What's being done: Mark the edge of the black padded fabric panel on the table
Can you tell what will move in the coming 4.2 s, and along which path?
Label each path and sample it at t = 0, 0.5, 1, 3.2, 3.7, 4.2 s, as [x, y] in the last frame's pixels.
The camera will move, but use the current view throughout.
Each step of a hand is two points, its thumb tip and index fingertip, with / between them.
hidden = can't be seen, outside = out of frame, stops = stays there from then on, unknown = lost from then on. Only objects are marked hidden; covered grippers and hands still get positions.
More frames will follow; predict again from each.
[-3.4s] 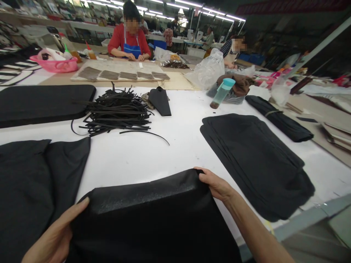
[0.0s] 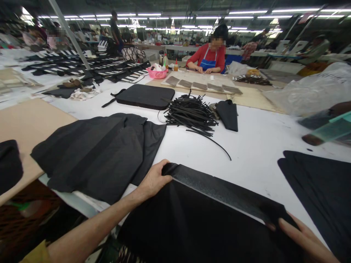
black padded fabric panel: [206, 230] [204, 222] [202, 204] [209, 216] stops
curved thin black strip: [213, 140] [213, 140] [213, 140] [198, 136] [195, 133] [193, 140]
left hand: [171, 178]/[175, 171] [176, 170]/[176, 163] [167, 160]/[172, 155] unknown

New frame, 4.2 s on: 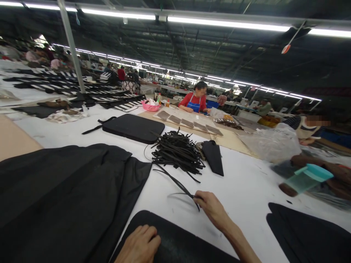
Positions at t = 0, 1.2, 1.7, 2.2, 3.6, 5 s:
thin black strip: [181, 186] hidden outside outside outside outside
left hand: [147, 245]/[156, 249] [183, 248]/[176, 240] outside [142, 242]/[146, 257] [158, 259]/outside [155, 244]/[149, 255]

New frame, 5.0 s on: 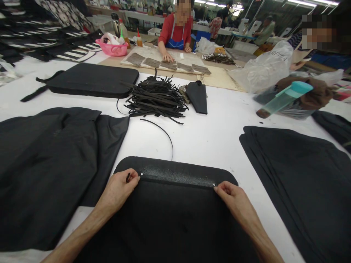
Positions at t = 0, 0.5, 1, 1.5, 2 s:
left hand: [140, 177]/[136, 184] [137, 177]/[136, 183] [136, 177]/[136, 182] [136, 177]/[135, 180] [151, 194]/[159, 185]
right hand: [215, 186]/[220, 196] [214, 189]/[218, 195] [214, 188]/[218, 196] [215, 187]/[220, 195] [214, 200]/[204, 188]

